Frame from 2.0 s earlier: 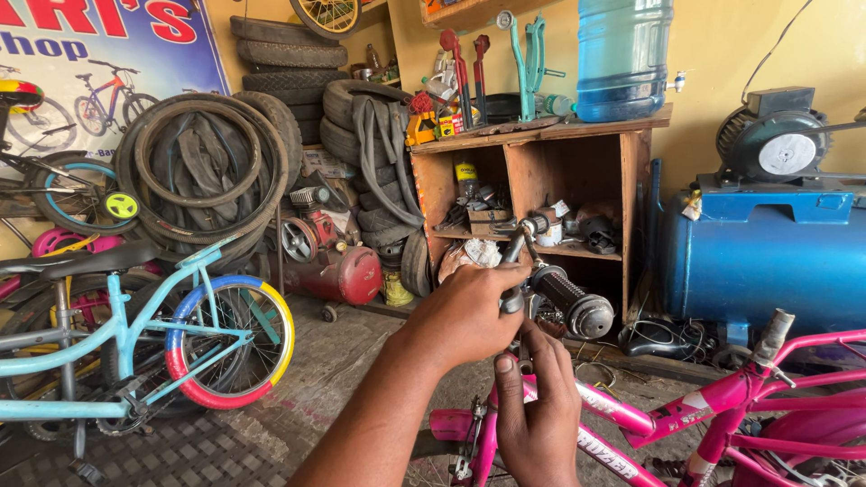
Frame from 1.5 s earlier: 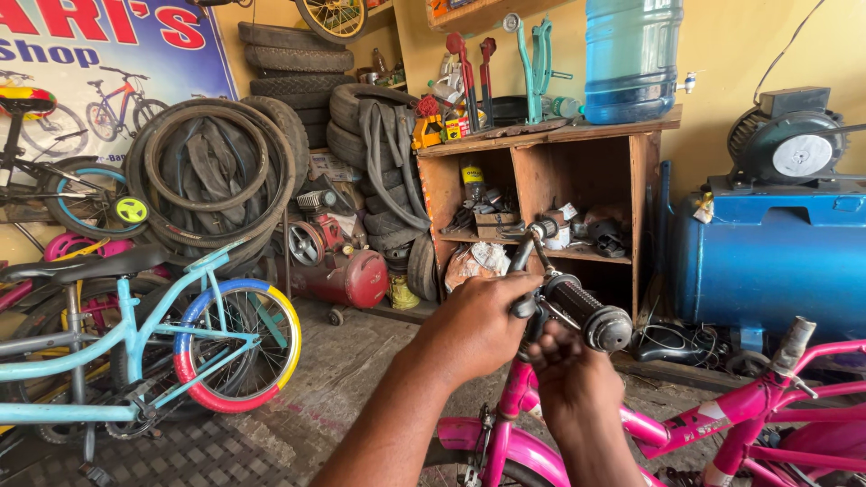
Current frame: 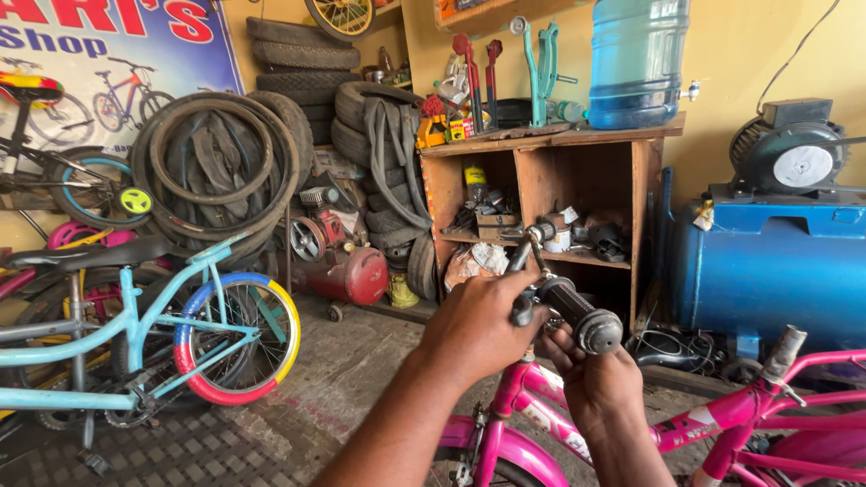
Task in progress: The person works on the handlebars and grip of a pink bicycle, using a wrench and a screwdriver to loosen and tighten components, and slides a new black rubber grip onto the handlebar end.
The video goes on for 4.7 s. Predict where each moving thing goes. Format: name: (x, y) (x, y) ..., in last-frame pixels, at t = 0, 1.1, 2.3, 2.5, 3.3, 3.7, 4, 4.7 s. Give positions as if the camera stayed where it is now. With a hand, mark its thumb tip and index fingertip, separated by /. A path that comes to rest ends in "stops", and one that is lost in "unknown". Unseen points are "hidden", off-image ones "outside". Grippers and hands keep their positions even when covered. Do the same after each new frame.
pink bicycle: (663, 436) (666, 433) (682, 453) (647, 438) (672, 458) (671, 465) outside outside
small steel wrench: (562, 331) (556, 336) (713, 284) (769, 202) (543, 302) (626, 281) (717, 284) outside
left hand: (534, 311)/(535, 285) (520, 308)/(531, 287) (493, 318)/(471, 240) (464, 294)/(456, 254) (486, 319)/(458, 291) (627, 304)/(577, 321) (642, 232)/(670, 253) outside
right hand: (594, 323)/(580, 319) (592, 355)/(581, 384) (753, 302)/(745, 313) (773, 252)/(747, 256) (563, 323)/(565, 335) (648, 309)/(634, 329) (758, 316)/(730, 331) outside

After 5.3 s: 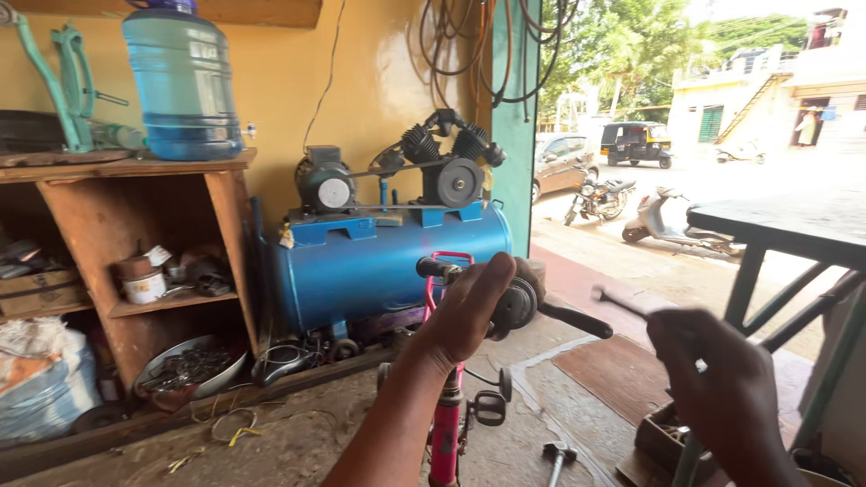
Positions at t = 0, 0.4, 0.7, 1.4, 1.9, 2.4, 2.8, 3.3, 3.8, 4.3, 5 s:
pink bicycle: (448, 406) (484, 414) (492, 412) (484, 400) (487, 405) (489, 401) (488, 404) (486, 408) (483, 408) stops
small steel wrench: (629, 307) (597, 333) (595, 322) (556, 329) (584, 322) (584, 321) (570, 325) (571, 338) (576, 323) (561, 334) (580, 325)
left hand: (505, 253)/(540, 295) (527, 245)/(567, 278) (534, 243)/(574, 275) (519, 244)/(557, 273) (523, 245)/(564, 275) (521, 244)/(563, 275) (524, 246)/(561, 275) (521, 245)/(557, 275) stops
right hand: (656, 334)/(659, 322) (614, 352)/(623, 343) (604, 335)/(617, 328) (562, 343)/(553, 331) (597, 340)/(606, 336) (587, 336)/(600, 330) (567, 331)/(561, 331) (592, 366)/(591, 349) (585, 344)/(589, 339) (572, 359)/(565, 337) (593, 349)/(599, 338)

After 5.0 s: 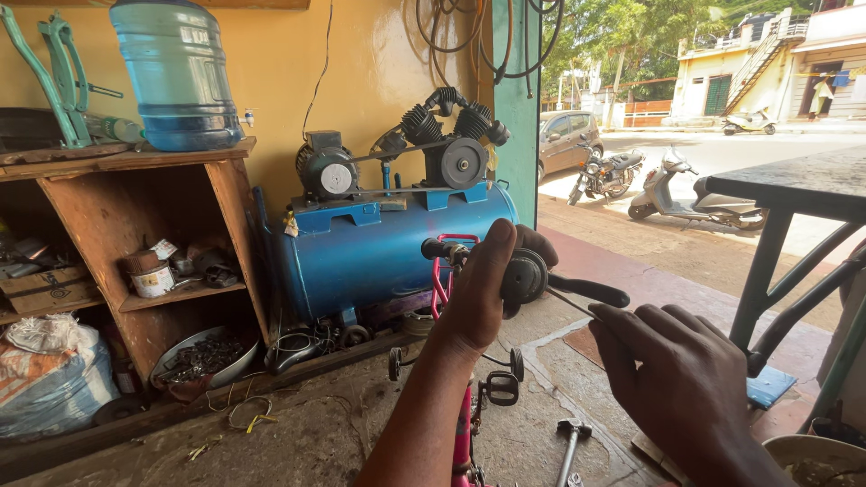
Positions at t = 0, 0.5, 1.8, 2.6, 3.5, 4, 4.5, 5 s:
small steel wrench: (578, 307) (558, 309) (612, 320) (572, 311) (569, 303) (559, 322) (571, 296) (569, 300)
left hand: (502, 223)/(547, 257) (497, 222)/(545, 258) (539, 266)/(525, 232) (472, 215)/(538, 249) (490, 227)/(530, 226) (484, 228)/(528, 229) stops
right hand: (593, 333)/(599, 321) (560, 326)/(554, 312) (616, 355)/(606, 333) (591, 336)/(591, 320) (586, 325)/(594, 325) (578, 346)/(572, 321) (588, 321)/(593, 304) (588, 323)/(594, 308)

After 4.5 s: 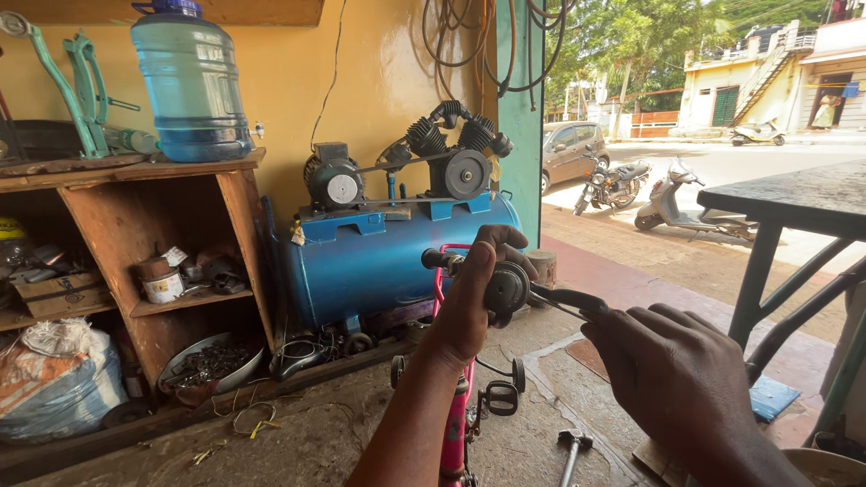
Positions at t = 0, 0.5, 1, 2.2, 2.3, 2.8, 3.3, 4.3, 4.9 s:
pink bicycle: (459, 406) (458, 401) (456, 398) (451, 399) (453, 404) (456, 396) (453, 389) (480, 396) (473, 397)
small steel wrench: (566, 310) (565, 313) (540, 312) (556, 341) (597, 322) (557, 307) (511, 306) (567, 314) (572, 322)
left hand: (482, 241)/(521, 243) (479, 238)/(523, 246) (475, 244)/(525, 254) (470, 243)/(523, 270) (473, 247)/(522, 271) (468, 245)/(522, 275) (435, 254)/(506, 285) (471, 247)/(529, 255) (479, 246)/(523, 254)
right hand: (582, 334)/(587, 318) (583, 336)/(589, 322) (535, 317)/(534, 314) (579, 371)/(584, 356) (578, 352)/(579, 338) (568, 327)/(577, 319) (504, 322)/(506, 327) (581, 340)/(594, 334) (587, 344)/(603, 351)

